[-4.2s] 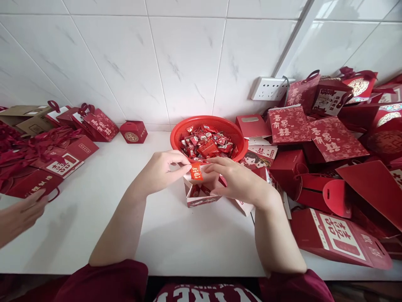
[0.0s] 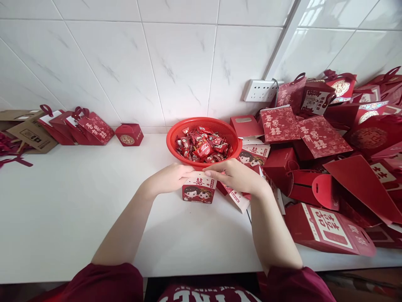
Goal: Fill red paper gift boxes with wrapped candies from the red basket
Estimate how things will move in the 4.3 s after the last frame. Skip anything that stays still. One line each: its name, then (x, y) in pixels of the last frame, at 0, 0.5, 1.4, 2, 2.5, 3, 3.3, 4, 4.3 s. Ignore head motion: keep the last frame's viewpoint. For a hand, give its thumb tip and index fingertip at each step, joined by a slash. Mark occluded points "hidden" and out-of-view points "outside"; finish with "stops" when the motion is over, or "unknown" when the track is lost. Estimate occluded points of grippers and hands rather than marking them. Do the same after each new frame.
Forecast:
small red and cream cartoon couple gift box: (199, 187) (199, 188) (173, 185) (153, 148) (151, 129) stops
small red and cream cartoon couple gift box: (234, 195) (234, 195) (234, 195) (234, 195) (234, 195) (234, 195) (234, 195) (233, 176) (248, 180)
left hand: (189, 177)/(185, 183) (194, 182)/(189, 185) (162, 178)/(171, 172) (145, 147)/(143, 145) (151, 129)/(147, 127) unknown
right hand: (209, 173)/(204, 177) (211, 176)/(214, 185) (187, 195)/(189, 197) (211, 178)/(209, 179) (273, 160)/(269, 158) (281, 157)/(278, 159) (260, 159)/(257, 159) (264, 165)/(260, 163) (265, 163)/(261, 163)

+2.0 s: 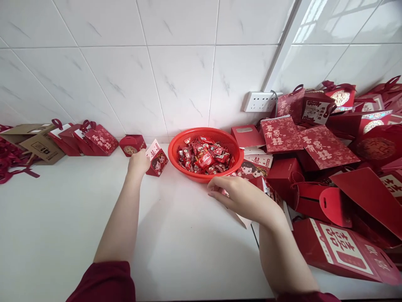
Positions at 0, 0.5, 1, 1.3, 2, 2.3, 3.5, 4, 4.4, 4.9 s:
small red and cream cartoon couple gift box: (156, 159) (154, 140) stops
small red and cream cartoon couple gift box: (237, 206) (237, 206) (237, 206) (237, 206) (238, 189) (255, 196) (196, 214) (195, 188) (202, 177) (189, 100)
left hand: (148, 157)/(147, 156) (154, 140)/(150, 138) unknown
right hand: (213, 192)/(211, 193) (276, 175)/(272, 173) (285, 170)/(283, 172) (263, 172)/(260, 172) (267, 179)/(263, 176) (268, 177)/(264, 177) (201, 202)/(204, 200) (222, 196)/(213, 193) (226, 174)/(226, 190) (227, 140)/(219, 136)

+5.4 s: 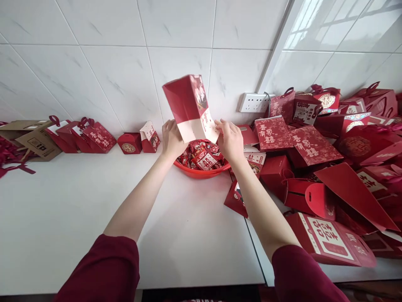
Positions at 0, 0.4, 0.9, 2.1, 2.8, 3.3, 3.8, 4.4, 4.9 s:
small red and cream cartoon couple gift box: (190, 107) (196, 169) (199, 191) (196, 190) (193, 200) (193, 197) (191, 199) (191, 201) (198, 200)
red snack packet with gold lettering: hidden hidden hidden hidden hidden hidden hidden (197, 137) (211, 158)
left hand: (189, 131)/(188, 123) (190, 169)/(197, 163) (195, 193)/(193, 197) (186, 189)/(196, 177) (187, 195)/(183, 194) (190, 201)/(178, 191) (192, 205)/(180, 192) (192, 205)/(181, 193) (195, 206)/(185, 196)
right hand: (222, 131)/(214, 129) (207, 155)/(205, 154) (208, 191)/(199, 188) (208, 179)/(199, 174) (206, 182)/(197, 185) (202, 176)/(208, 184) (207, 144)/(205, 145) (200, 139)/(205, 133) (215, 164)/(215, 148)

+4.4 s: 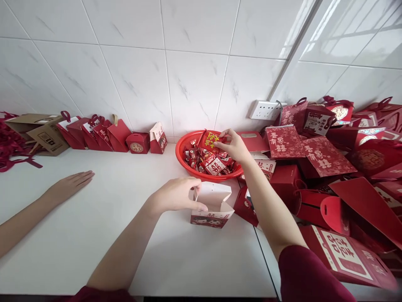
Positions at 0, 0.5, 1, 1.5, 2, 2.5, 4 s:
small red and cream cartoon couple gift box: (211, 206) (218, 206) (221, 206) (223, 206) (215, 201) (212, 194) (212, 194)
red snack packet with gold lettering: (210, 140) (230, 163) (251, 147) (215, 167) stops
left hand: (209, 210)/(196, 197) (212, 212)/(200, 200) (213, 214)/(203, 202) (213, 217)/(203, 205) (207, 206)/(197, 197) (205, 202)/(196, 192) (184, 169)/(181, 168)
right hand: (214, 143)/(219, 137) (237, 170)/(236, 153) (255, 155)/(262, 140) (236, 157)/(229, 154) (225, 166)/(221, 158) (227, 148)/(227, 155) (227, 137)/(226, 140)

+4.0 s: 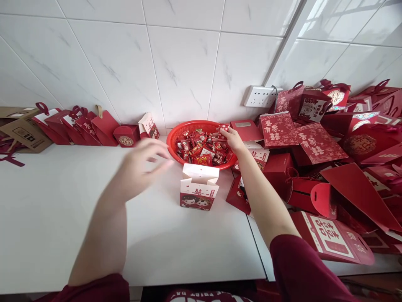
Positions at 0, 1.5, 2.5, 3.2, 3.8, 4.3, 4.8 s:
small red and cream cartoon couple gift box: (199, 188) (199, 188) (205, 208) (201, 191) (200, 206) (199, 205) (205, 210)
red candy packet with white dots: (224, 129) (206, 182) hidden hidden hidden hidden hidden
dark red candy packet: hidden hidden hidden hidden hidden (223, 143) (228, 197)
right hand: (218, 128)/(217, 131) (213, 176)/(209, 180) (223, 202)/(211, 203) (253, 157)/(247, 158) (212, 145)/(213, 141) (220, 142)/(218, 140) (252, 197)/(245, 199)

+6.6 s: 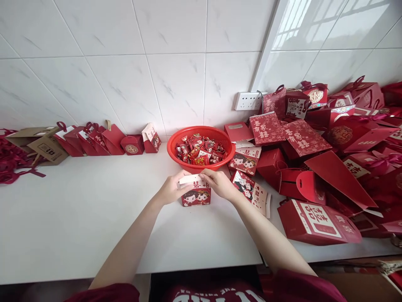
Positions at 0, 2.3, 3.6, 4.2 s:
small red and cream cartoon couple gift box: (195, 190) (150, 131) (146, 138) (146, 138)
red bride and groom gift box: (251, 192) (251, 192) (210, 254) (198, 200)
left hand: (193, 185)/(193, 179) (161, 125)/(157, 122) (207, 222)/(206, 205) (194, 192)/(195, 181)
right hand: (202, 175)/(202, 181) (202, 199)/(197, 194) (220, 221)/(216, 215) (211, 190)/(204, 184)

